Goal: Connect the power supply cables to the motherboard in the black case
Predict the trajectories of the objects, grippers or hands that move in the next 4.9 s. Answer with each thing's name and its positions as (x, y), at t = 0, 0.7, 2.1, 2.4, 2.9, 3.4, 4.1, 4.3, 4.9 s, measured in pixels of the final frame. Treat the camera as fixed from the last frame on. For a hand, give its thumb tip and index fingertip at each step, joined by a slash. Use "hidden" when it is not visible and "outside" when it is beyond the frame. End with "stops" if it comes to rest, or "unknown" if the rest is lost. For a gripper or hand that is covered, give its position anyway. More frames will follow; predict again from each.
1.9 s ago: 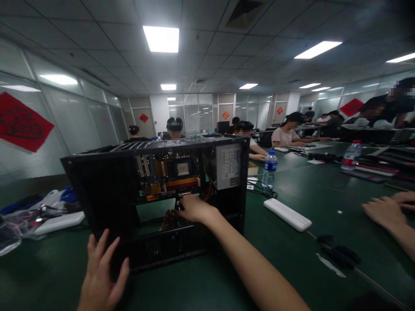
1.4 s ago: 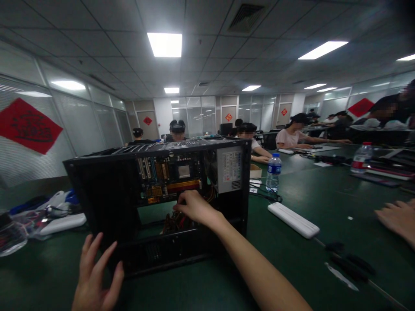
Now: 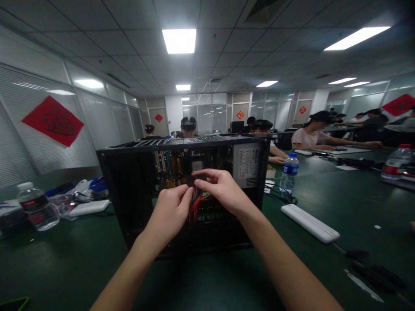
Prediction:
left hand: (195, 189)/(192, 206) (197, 192)/(196, 205) (194, 197)/(192, 202) (193, 196)/(192, 202) (197, 196)/(198, 200) (194, 197)/(193, 202) (193, 197)/(191, 200) stops
right hand: (194, 183)/(189, 176) (194, 184)/(191, 177) (201, 189)/(202, 195) stops

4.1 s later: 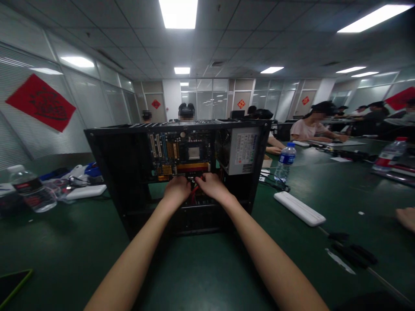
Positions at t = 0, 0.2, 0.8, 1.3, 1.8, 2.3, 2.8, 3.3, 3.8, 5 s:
left hand: (189, 183)/(186, 186) (189, 183)/(186, 184) (189, 181)/(186, 183) (199, 183)/(199, 195) (191, 192)/(191, 197) (191, 192)/(190, 196) (191, 191)/(190, 195) (190, 191)/(189, 194) (190, 189)/(189, 194) (189, 180)/(188, 182)
right hand: (196, 178)/(199, 184) (196, 178)/(199, 185) (197, 177)/(199, 183) (198, 172)/(199, 166) (202, 179)/(200, 180) stops

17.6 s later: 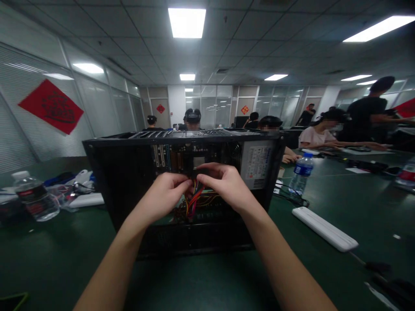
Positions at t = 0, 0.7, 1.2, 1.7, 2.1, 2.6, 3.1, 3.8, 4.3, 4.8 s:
multicolored power supply cable bundle: (193, 199) (195, 198) (199, 205) (198, 204) (198, 204) (199, 203) (200, 202) (202, 197) stops
left hand: (193, 182)/(196, 190) (195, 182)/(198, 192) (194, 196)/(192, 205) (192, 195)/(192, 202) (191, 195)/(191, 202) (192, 195)/(192, 200) (193, 193)/(192, 195) (204, 200)/(201, 211) (198, 202)/(197, 207) (197, 203)/(195, 207)
right hand: (195, 178)/(194, 170) (196, 174)/(196, 168) (202, 192)/(202, 193) (202, 192)/(202, 192) (202, 192)/(202, 193) (203, 193)/(204, 195) (203, 188)/(204, 192) (202, 183)/(199, 190) (206, 190)/(204, 196) (207, 193)/(206, 195)

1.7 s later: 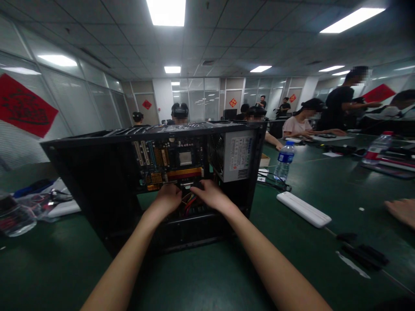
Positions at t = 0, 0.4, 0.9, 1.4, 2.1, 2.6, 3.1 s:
left hand: (180, 192)/(181, 199) (180, 192)/(181, 198) (180, 192)/(181, 197) (182, 190)/(181, 192) (192, 196)/(190, 207) (187, 198)/(186, 204) (186, 199)/(184, 203)
right hand: (190, 188)/(191, 188) (190, 188)/(191, 189) (191, 189)/(192, 191) (190, 184)/(192, 188) (189, 179)/(188, 186) (195, 186)/(193, 191) (196, 188)/(195, 191)

